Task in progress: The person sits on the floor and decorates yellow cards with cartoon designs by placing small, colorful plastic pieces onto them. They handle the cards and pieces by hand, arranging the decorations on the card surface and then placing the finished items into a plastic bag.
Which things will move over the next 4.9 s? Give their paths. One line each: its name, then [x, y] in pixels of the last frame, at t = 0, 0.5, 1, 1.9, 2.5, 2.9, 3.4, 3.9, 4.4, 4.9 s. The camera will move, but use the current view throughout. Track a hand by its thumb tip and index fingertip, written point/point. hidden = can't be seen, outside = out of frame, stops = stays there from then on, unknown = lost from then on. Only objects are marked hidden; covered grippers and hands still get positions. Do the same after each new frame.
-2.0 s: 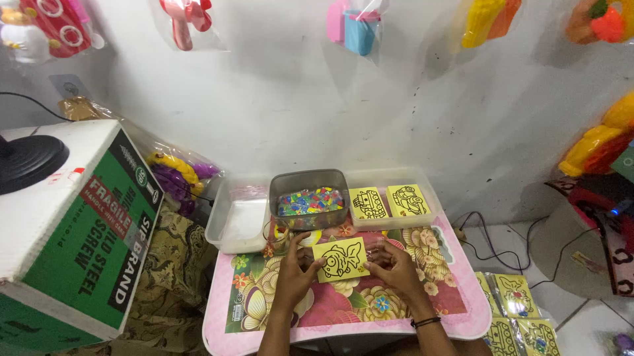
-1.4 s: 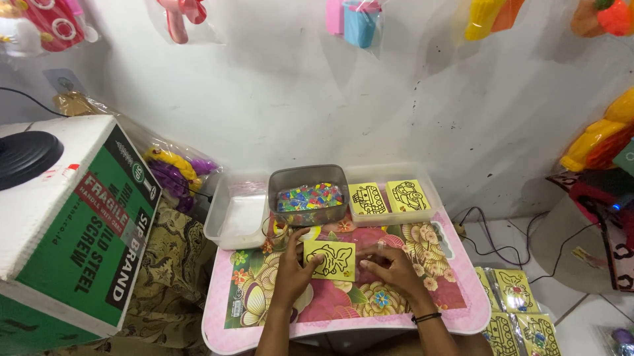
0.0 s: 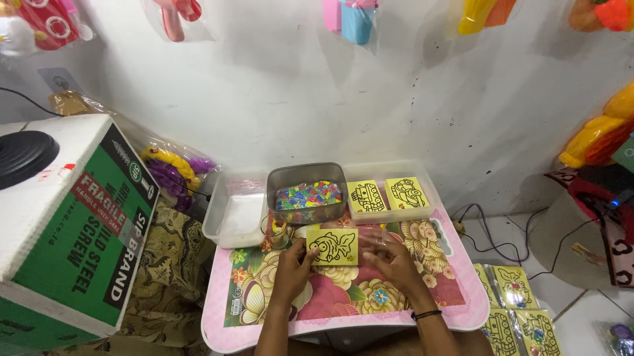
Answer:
right hand: [364, 257]/[360, 239] [365, 253]/[359, 241] [376, 244]/[373, 254] [373, 252]/[372, 253] [373, 249]/[379, 251] [373, 250]/[379, 254] [372, 249]/[381, 255] [374, 249]/[385, 246] stops

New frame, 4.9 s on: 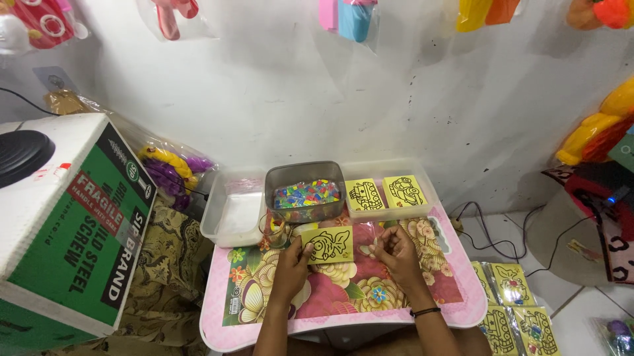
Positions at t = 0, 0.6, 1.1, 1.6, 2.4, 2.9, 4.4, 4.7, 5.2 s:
small packet of colorful pieces: hidden hidden hidden hidden hidden hidden [298, 191] [297, 191] [331, 181]
right hand: [371, 247]/[382, 240] [373, 249]/[381, 226] [374, 248]/[380, 227] [372, 247]/[381, 219] [378, 243]/[387, 220] [376, 212]/[383, 201] [297, 196]/[313, 200] [297, 195]/[313, 198] [328, 182]/[333, 185]

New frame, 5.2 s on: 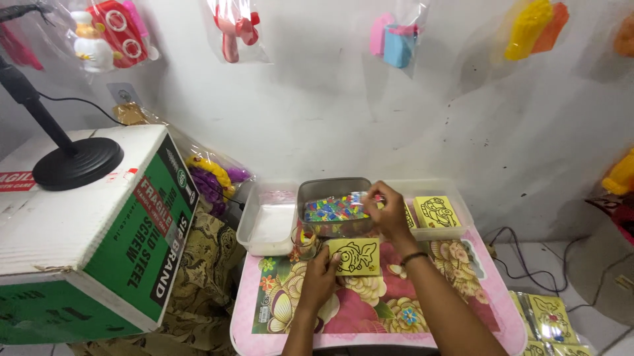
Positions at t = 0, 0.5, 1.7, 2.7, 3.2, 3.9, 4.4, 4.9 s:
yellow fish card: [354, 257] [351, 259] [361, 271] [359, 280] [359, 281] [362, 284] [362, 285] [359, 277]
clear plastic bag: [366, 256] [365, 258] [373, 270] [374, 279] [374, 280] [376, 283] [375, 283] [371, 275]
small packet of colorful pieces: [365, 200] [411, 258] [367, 270] [361, 269] [359, 268] [355, 269] [352, 270] [345, 264]
left hand: [340, 254]/[342, 259] [337, 256]/[341, 257] [345, 271]/[353, 264] [353, 274]/[353, 275] [353, 273]/[352, 275] [355, 275]/[351, 283] [355, 274]/[349, 283] [347, 267]/[349, 275]
right hand: [361, 201]/[366, 204] [411, 259]/[411, 252] [371, 269]/[369, 261] [373, 272]/[379, 271] [369, 273]/[374, 277] [372, 271]/[374, 270] [368, 272]/[375, 273] [387, 256]/[383, 258]

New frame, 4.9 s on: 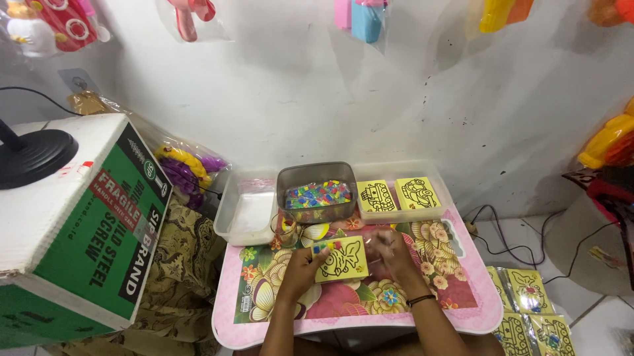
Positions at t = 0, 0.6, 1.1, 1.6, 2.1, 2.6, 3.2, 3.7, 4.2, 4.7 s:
yellow fish card: [341, 259] [336, 251] stops
clear plastic bag: [353, 256] [347, 247] [347, 247] [345, 247] [343, 246] [341, 247] [337, 254] [339, 254] [341, 251] [342, 249]
small packet of colorful pieces: [327, 247] [320, 242] [320, 242] [317, 240] [316, 240] [317, 239] hidden hidden [316, 242] [317, 240]
left hand: [328, 250]/[331, 258] [321, 244]/[328, 252] [318, 244]/[329, 249] [315, 241]/[327, 247] [313, 240]/[325, 245] [315, 239]/[325, 247] [316, 244]/[325, 247] [320, 242]/[326, 252] stops
right hand: [369, 237]/[364, 239] [375, 235]/[371, 233] [380, 233]/[373, 230] [393, 222]/[379, 229] [405, 221]/[400, 216] [374, 220]/[370, 216] [305, 234]/[287, 222] [305, 226]/[293, 224] [302, 221]/[300, 221] [368, 207]/[366, 201]

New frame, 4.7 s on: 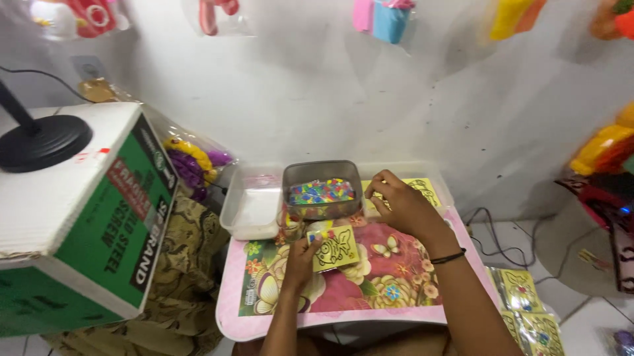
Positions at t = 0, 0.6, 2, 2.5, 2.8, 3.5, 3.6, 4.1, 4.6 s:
small yellow stick: [385, 204] [403, 226] [399, 227] [399, 228] [399, 226] [398, 228] [398, 228] [398, 228] hidden
right hand: [375, 204]/[373, 198] [408, 233]/[407, 230] [404, 238]/[404, 231] [405, 238]/[403, 232] [405, 237]/[403, 231] [402, 246]/[401, 240] [402, 246]/[402, 241] [401, 243]/[404, 241] [406, 237]/[404, 229]

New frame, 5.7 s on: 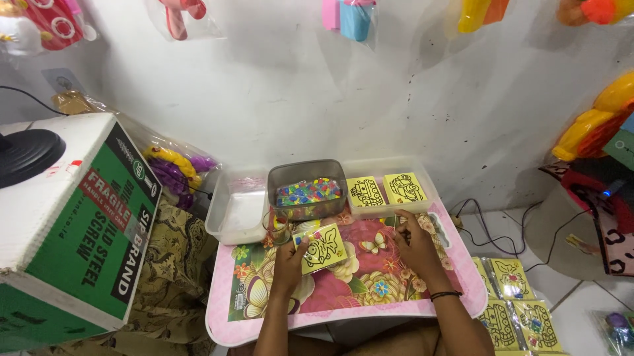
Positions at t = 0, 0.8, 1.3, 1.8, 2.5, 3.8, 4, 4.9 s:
small packet of colorful pieces: [307, 236] [308, 237] [307, 238] [305, 237] [306, 238] [312, 242] [314, 242] [318, 245]
left hand: [306, 238]/[316, 247] [307, 238]/[316, 248] [306, 239]/[314, 250] [302, 238]/[312, 247] [305, 239]/[312, 248] [309, 243]/[318, 249] [310, 243]/[319, 249] [319, 255]/[320, 245]
right hand: [393, 234]/[396, 212] [392, 235]/[394, 211] [391, 237]/[393, 221] [394, 237]/[390, 233] [391, 242]/[392, 224] [347, 253]/[347, 247] [345, 256]/[342, 253] [346, 256]/[345, 253]

